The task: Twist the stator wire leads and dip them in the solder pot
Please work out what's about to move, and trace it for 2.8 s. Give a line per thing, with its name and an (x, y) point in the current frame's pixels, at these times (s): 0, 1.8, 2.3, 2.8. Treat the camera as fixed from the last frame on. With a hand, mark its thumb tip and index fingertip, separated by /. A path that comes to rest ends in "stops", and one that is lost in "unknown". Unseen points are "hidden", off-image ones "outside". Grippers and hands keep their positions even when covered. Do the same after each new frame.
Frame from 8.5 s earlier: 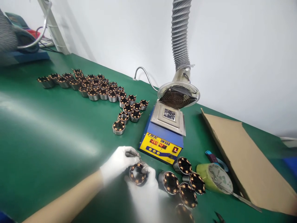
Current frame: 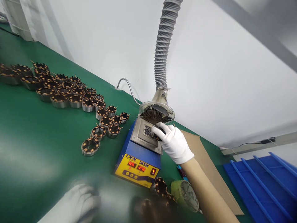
copper-wound metal stator: (158, 133) (175, 125) (179, 128) (195, 163)
right hand: (163, 133)/(153, 128) (166, 125)/(172, 123) (188, 128)/(182, 127) (223, 161)/(208, 146)

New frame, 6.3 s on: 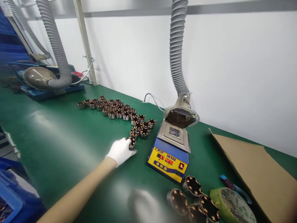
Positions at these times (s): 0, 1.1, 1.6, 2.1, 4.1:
copper-wound metal stator: (132, 143) (144, 179) (150, 185) (149, 192) (141, 188)
left hand: (136, 151)/(131, 148) (151, 174)/(150, 169) (143, 200)/(152, 169) (142, 156)/(142, 163) (141, 157)/(141, 160)
right hand: (137, 201)/(135, 194) (149, 181)/(145, 174) (157, 178)/(146, 175) (154, 184)/(141, 182) (133, 190)/(141, 179)

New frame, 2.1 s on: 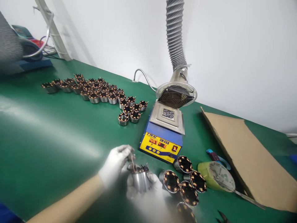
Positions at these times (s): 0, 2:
copper-wound metal stator: (141, 179) (132, 175)
right hand: (147, 171)/(132, 171) (124, 178)/(133, 166)

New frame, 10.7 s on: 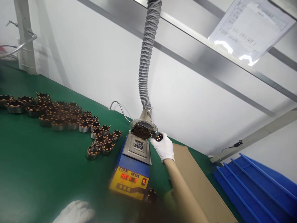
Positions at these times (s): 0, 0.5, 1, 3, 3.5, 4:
copper-wound metal stator: (158, 137) (157, 151) (156, 170) hidden hidden hidden
copper-wound metal stator: (94, 152) (94, 152) (94, 152) (94, 152) (94, 152) (92, 176)
right hand: (152, 138)/(157, 134) (162, 139)/(159, 151) (161, 155)/(144, 173) unknown

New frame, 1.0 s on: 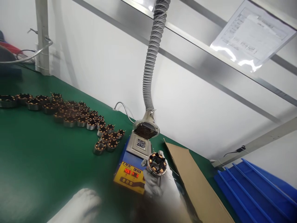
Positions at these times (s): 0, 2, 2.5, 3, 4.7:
copper-wound metal stator: (100, 147) (100, 147) (100, 147) (99, 169) (106, 219)

